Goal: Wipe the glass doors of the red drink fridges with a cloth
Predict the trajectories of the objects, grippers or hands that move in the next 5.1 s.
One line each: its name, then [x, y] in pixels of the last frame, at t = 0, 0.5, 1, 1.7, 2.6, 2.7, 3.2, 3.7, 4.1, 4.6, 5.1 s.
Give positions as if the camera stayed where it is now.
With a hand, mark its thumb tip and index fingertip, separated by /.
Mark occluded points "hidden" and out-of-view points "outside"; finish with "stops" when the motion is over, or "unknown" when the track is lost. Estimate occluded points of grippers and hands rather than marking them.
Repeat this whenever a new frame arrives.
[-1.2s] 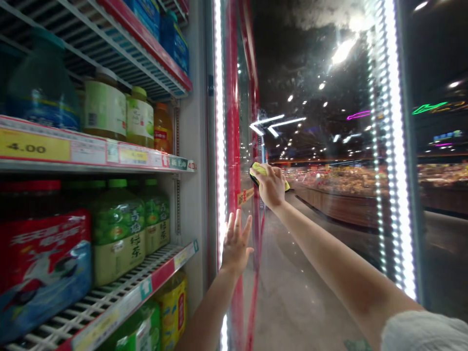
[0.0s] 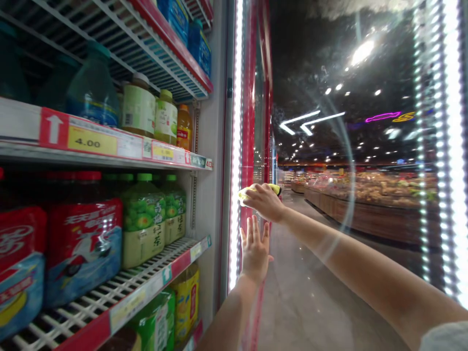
yellow cloth with black trim: [256, 193] [258, 159] [283, 156] [345, 173] [414, 170] [387, 177] [452, 179] [451, 164] [431, 149] [402, 145] [380, 141]
left hand: [269, 255]/[269, 223] [268, 255]/[269, 223] [268, 256]/[267, 223] [299, 223]/[299, 188] [335, 207]/[350, 170] [337, 208]/[356, 172] [349, 202]/[362, 167] [349, 196]/[364, 161] unknown
right hand: [249, 202]/[242, 204] [252, 164]/[242, 158] [273, 162]/[266, 153] [333, 173]/[326, 159] [409, 174]/[396, 160] [388, 179]/[372, 167] [449, 177]/[440, 161] [452, 159]/[437, 146] [433, 146]/[415, 136] [399, 144]/[382, 134] [374, 139]/[358, 133]

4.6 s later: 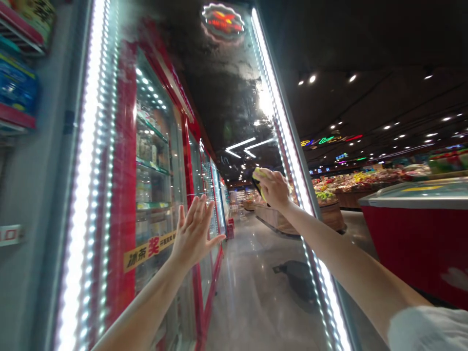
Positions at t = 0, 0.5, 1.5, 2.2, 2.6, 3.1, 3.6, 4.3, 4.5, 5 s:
yellow cloth with black trim: [265, 182] [249, 181] [206, 184] [138, 188] [139, 190] [172, 188] [203, 184] [262, 168] [260, 190] [275, 183]
right hand: [262, 182]/[252, 174] [245, 179]/[234, 175] [196, 185]/[189, 181] [120, 197]/[112, 195] [120, 190]/[117, 180] [162, 190]/[154, 178] [195, 186]/[185, 176] [256, 169]/[249, 160] [258, 189]/[248, 180] [274, 184]/[271, 176]

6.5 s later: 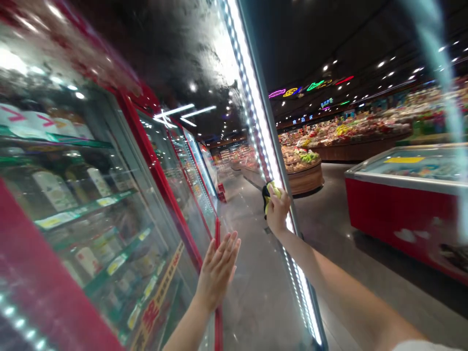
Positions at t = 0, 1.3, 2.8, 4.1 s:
yellow cloth with black trim: [272, 198] [272, 193] [257, 218] [181, 272]
left hand: [233, 262]/[241, 241] [223, 285]/[234, 260] outside/[194, 296] outside/[128, 340]
right hand: [272, 201]/[266, 190] [275, 204]/[266, 187] [259, 229]/[241, 223] [178, 290]/[157, 274]

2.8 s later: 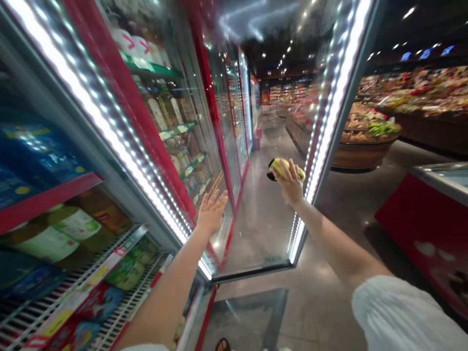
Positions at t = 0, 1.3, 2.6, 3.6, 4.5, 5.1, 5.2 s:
yellow cloth with black trim: [284, 171] [225, 183] [173, 190] [161, 182] [148, 163] [178, 176] [182, 162]
left hand: [221, 218]/[229, 197] [193, 220]/[198, 200] [177, 212]/[165, 195] [181, 188]/[162, 172] [168, 173]/[154, 156] [195, 184]/[184, 169] [201, 173]/[187, 155]
right hand: [282, 179]/[270, 169] [222, 191]/[213, 178] [174, 193]/[170, 178] [218, 198]/[209, 180] [223, 194]/[218, 175] [227, 193]/[221, 174] [226, 193]/[222, 174]

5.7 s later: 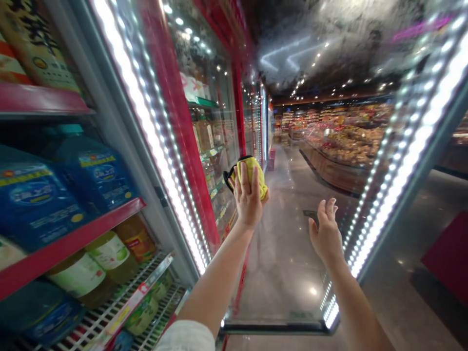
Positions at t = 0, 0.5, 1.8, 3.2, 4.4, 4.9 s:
yellow cloth with black trim: [247, 177] [261, 168] [319, 169] [354, 206] [361, 176] [356, 193]
left hand: [264, 190]/[256, 169] [277, 181]/[272, 159] [325, 185]/[344, 166] [353, 215]/[379, 210] [364, 192]/[390, 177] [357, 204]/[386, 195]
right hand: [312, 219]/[324, 198] [319, 220]/[324, 197] [352, 220]/[344, 200] [402, 213]/[386, 199] [423, 187]/[407, 171] [410, 188]/[396, 173]

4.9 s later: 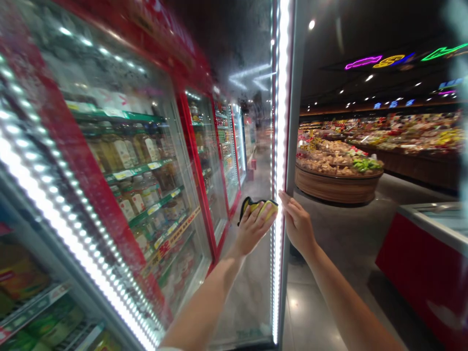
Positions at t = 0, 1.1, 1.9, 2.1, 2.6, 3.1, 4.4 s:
yellow cloth with black trim: [258, 213] [215, 194] [191, 216] [174, 190] [164, 200] [152, 202] [125, 229]
left hand: [263, 223]/[278, 214] [227, 205]/[227, 187] [205, 223]/[207, 206] [192, 201]/[187, 182] [183, 210]/[180, 192] [172, 211]/[167, 192] [140, 231]/[126, 216]
right hand: [285, 208]/[275, 194] [254, 215]/[238, 196] [231, 217]/[224, 196] [223, 222]/[210, 202] [208, 222]/[198, 204] [209, 223]/[196, 206] [181, 232]/[165, 215]

